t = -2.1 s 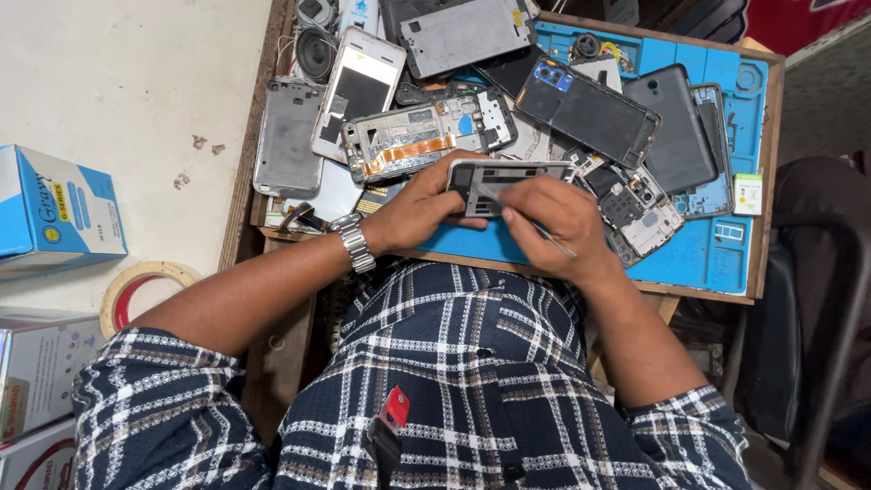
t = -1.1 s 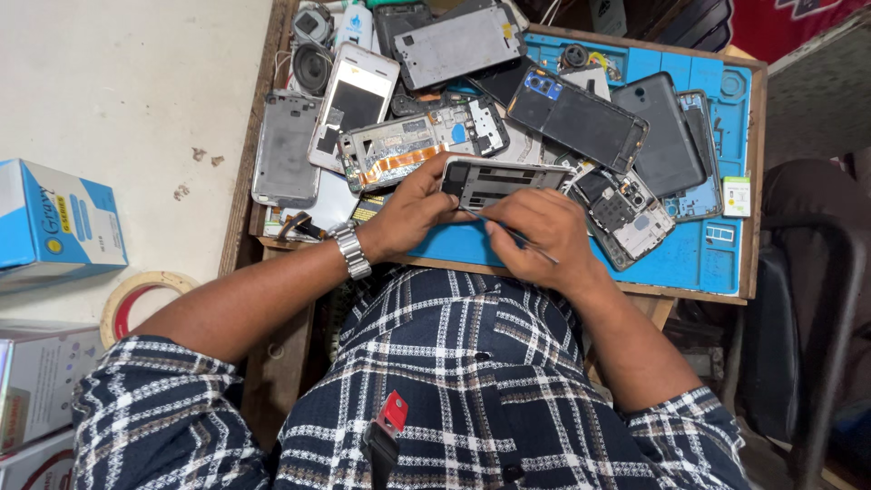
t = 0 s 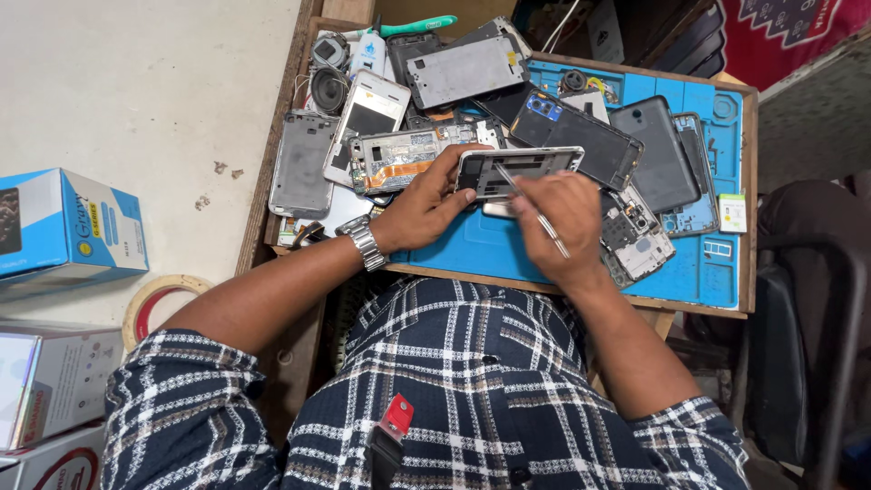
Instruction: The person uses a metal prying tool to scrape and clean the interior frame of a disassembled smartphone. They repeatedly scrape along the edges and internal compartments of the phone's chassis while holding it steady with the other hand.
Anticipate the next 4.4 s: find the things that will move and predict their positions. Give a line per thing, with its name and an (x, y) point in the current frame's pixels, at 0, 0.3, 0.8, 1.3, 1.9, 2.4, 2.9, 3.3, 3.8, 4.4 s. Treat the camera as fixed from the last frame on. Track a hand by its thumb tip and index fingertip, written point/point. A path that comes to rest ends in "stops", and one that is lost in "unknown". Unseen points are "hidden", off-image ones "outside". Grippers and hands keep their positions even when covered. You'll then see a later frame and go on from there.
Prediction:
thin metal prying tool: (533, 212) (523, 212) (523, 213) (524, 214) (533, 223) (533, 221) (562, 222) (578, 218) (581, 214) (564, 223)
left hand: (471, 195)/(485, 150) (472, 194)/(484, 149) (474, 196)/(490, 148) (474, 199)/(489, 151) (477, 202)/(488, 154) (476, 202)/(484, 152) (481, 200)/(492, 127) (478, 203)/(490, 136) stops
right hand: (519, 200)/(520, 182) (507, 198)/(509, 179) (508, 203)/(506, 183) (510, 204)/(509, 181) (514, 213)/(509, 192) (515, 210)/(511, 188) (538, 201)/(536, 193) (554, 199)/(552, 191) (559, 193)/(558, 185) (537, 203)/(536, 198)

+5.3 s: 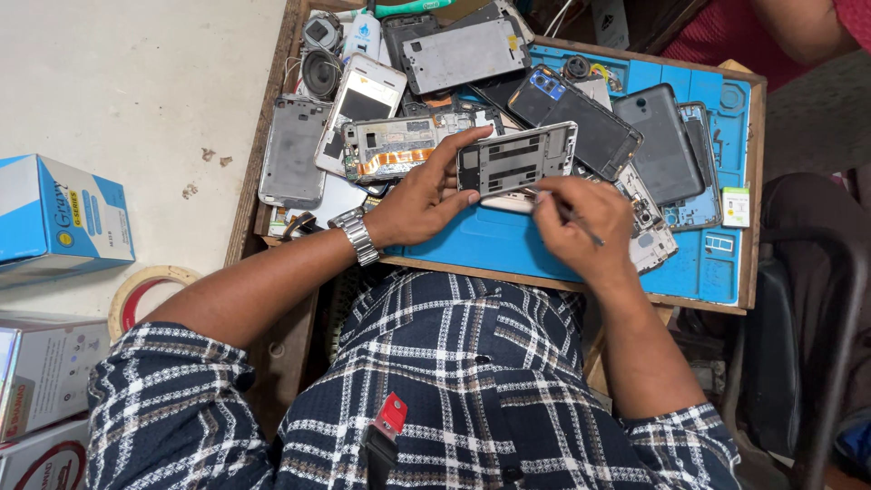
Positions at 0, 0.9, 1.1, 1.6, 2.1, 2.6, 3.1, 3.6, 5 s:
thin metal prying tool: (566, 214) (574, 207) (537, 226) (550, 222) (556, 217) (572, 209) (591, 190) (600, 191) (518, 213)
right hand: (544, 192)/(540, 184) (550, 185)/(548, 174) (515, 206)/(511, 198) (527, 200)/(523, 192) (533, 197)/(529, 188) (550, 180)/(545, 168) (576, 164)/(573, 147) (587, 165)/(579, 148) (503, 199)/(498, 174)

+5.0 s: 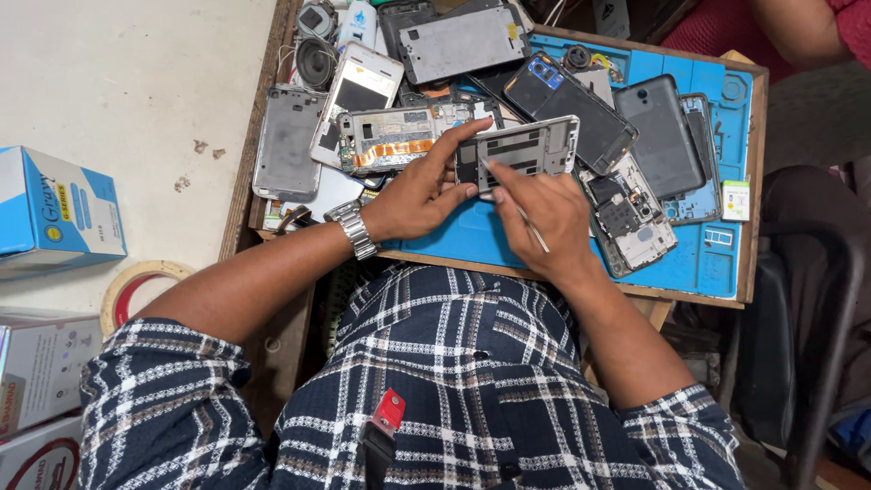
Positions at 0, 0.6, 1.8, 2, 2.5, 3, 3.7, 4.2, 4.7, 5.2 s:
white-edged smartphone screen frame with grey metal interior: (517, 154) (518, 159) (522, 162) (521, 159) (519, 153) (519, 159) (519, 164) (524, 156) (520, 155) (456, 191)
thin metal prying tool: (516, 207) (522, 208) (573, 191) (547, 200) (578, 182) (581, 196) (525, 226) (626, 200) (606, 194) (568, 213)
left hand: (469, 194)/(483, 120) (472, 194)/(488, 118) (472, 197)/(486, 133) (479, 191)/(491, 131) (468, 188)/(487, 127) (469, 189)/(488, 124) (469, 193)/(488, 127) (464, 183)/(481, 131) (466, 179)/(468, 117) (486, 247)/(461, 111)
right hand: (501, 192)/(496, 167) (505, 188)/(499, 163) (560, 168)/(553, 147) (532, 175)/(524, 151) (568, 158)/(562, 138) (565, 170)/(560, 160) (499, 207)/(494, 199) (621, 173)/(630, 135) (580, 169)/(572, 154) (535, 187)/(506, 191)

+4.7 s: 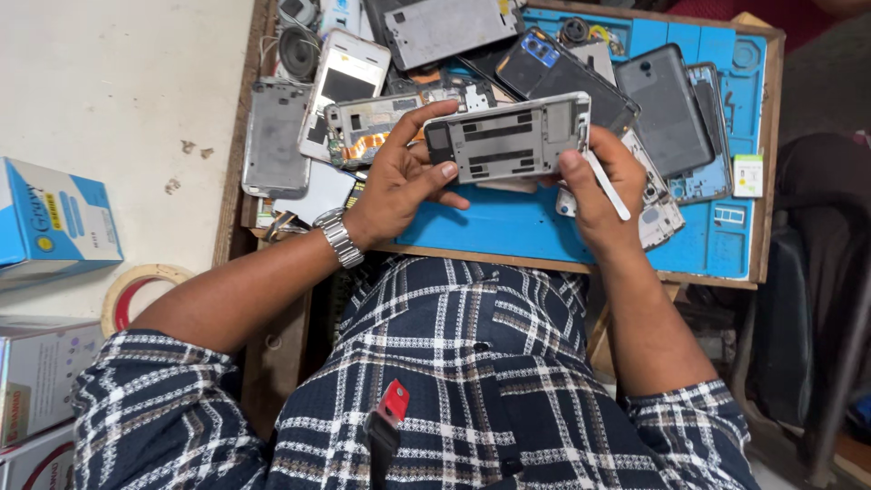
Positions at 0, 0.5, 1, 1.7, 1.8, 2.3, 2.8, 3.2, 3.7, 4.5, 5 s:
white-edged smartphone screen frame with grey metal interior: (508, 140) (444, 181) (445, 162) (480, 211) (494, 203) (599, 88) (481, 167) (460, 169) (453, 177) (458, 176) (462, 187)
thin metal prying tool: (600, 177) (561, 199) (525, 231) (562, 199) (578, 200) (573, 203) (568, 206) (554, 211) (545, 200) (591, 203) (528, 248)
left hand: (452, 168)/(451, 102) (475, 239)/(441, 97) (459, 182)/(444, 137) (484, 232)/(491, 180) (486, 236)/(489, 199) (430, 409)/(523, 344) (455, 205)/(474, 134) (443, 200)/(443, 108) (465, 202)/(448, 131) (474, 213)/(452, 145) (479, 228)/(454, 160)
right hand: (571, 152)/(564, 135) (526, 172)/(496, 178) (487, 216)/(486, 190) (518, 186)/(513, 168) (531, 180)/(528, 164) (654, 136)/(640, 121) (520, 197)/(534, 170) (504, 204)/(511, 185) (515, 194)/(512, 171) (551, 199)/(535, 195) (488, 240)/(476, 221)

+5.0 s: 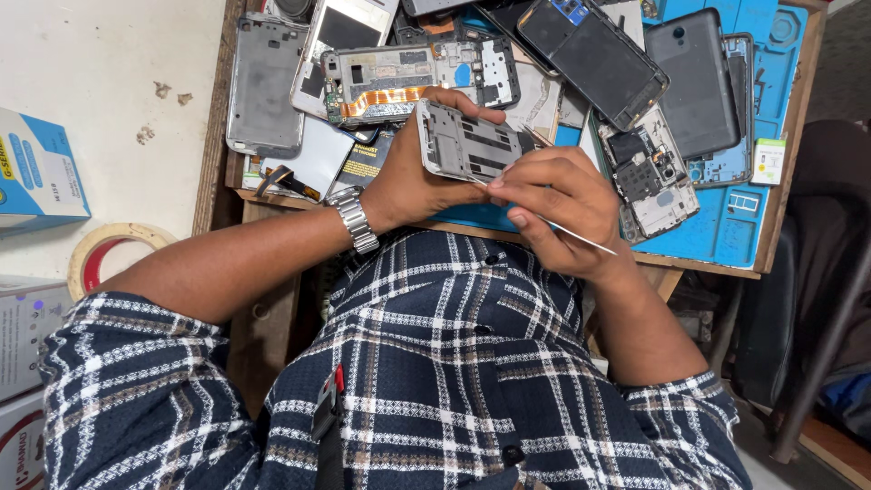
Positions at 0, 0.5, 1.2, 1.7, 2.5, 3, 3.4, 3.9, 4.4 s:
white-edged smartphone screen frame with grey metal interior: (479, 147) (480, 146) (479, 148) (477, 142) (481, 142) (473, 140) (565, 100) stops
thin metal prying tool: (551, 222) (547, 219) (545, 228) (502, 249) (581, 183) (635, 149) (673, 126) (675, 116) (673, 107)
left hand: (493, 195)/(473, 114) (496, 195)/(475, 117) (495, 199)/(477, 119) (497, 173)/(471, 115) (499, 185)/(477, 112) (483, 172)/(472, 108) (488, 209)/(481, 181) (490, 194)/(473, 181) (467, 100)/(480, 55)
right hand: (507, 210)/(495, 188) (498, 205)/(484, 190) (493, 205)/(483, 189) (458, 202)/(450, 179) (562, 181)/(551, 137) (527, 198)/(543, 160) (638, 118)/(625, 129) (646, 110)/(624, 124) (653, 106)/(628, 133)

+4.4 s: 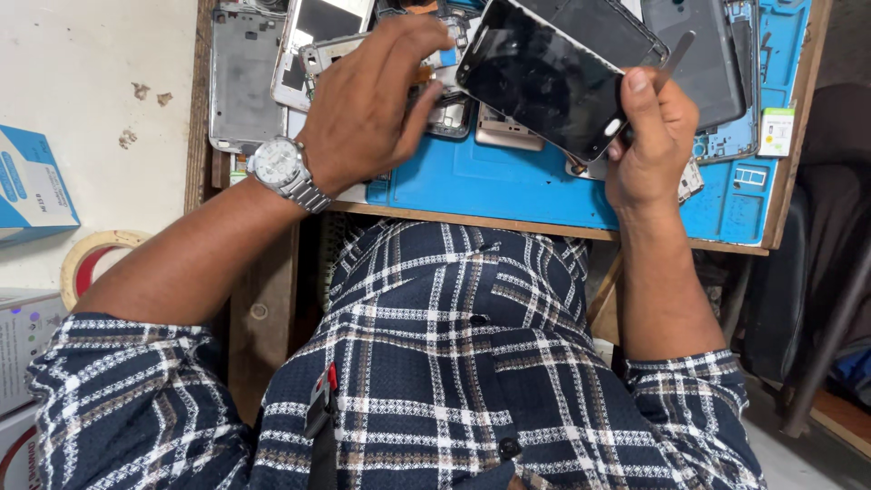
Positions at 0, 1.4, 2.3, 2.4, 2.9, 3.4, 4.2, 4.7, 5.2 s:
white-edged smartphone screen frame with grey metal interior: (548, 79) (489, 132) (485, 212) (472, 204) (544, 52) (500, 34) (503, 58) stops
thin metal prying tool: (664, 75) (531, 140) (540, 181) (553, 196) (592, 130) (536, 104) (591, 105) (509, 86) (472, 93)
left hand: (438, 80)/(446, 29) (471, 178)/(467, 85) (462, 161)/(459, 166) (482, 165)/(476, 142) (479, 99)/(484, 44) (453, 54)/outside (427, 86)/outside (445, 102)/(461, 14) (448, 104)/(465, 15)
right hand: (642, 76)/(616, 106) (532, 143)/(513, 126) (512, 199)/(502, 173) (500, 202)/(494, 196) (557, 98)/(546, 93) (534, 115)/(531, 71) (567, 98)/(568, 62) (517, 122)/(504, 75) (485, 139)/(465, 105)

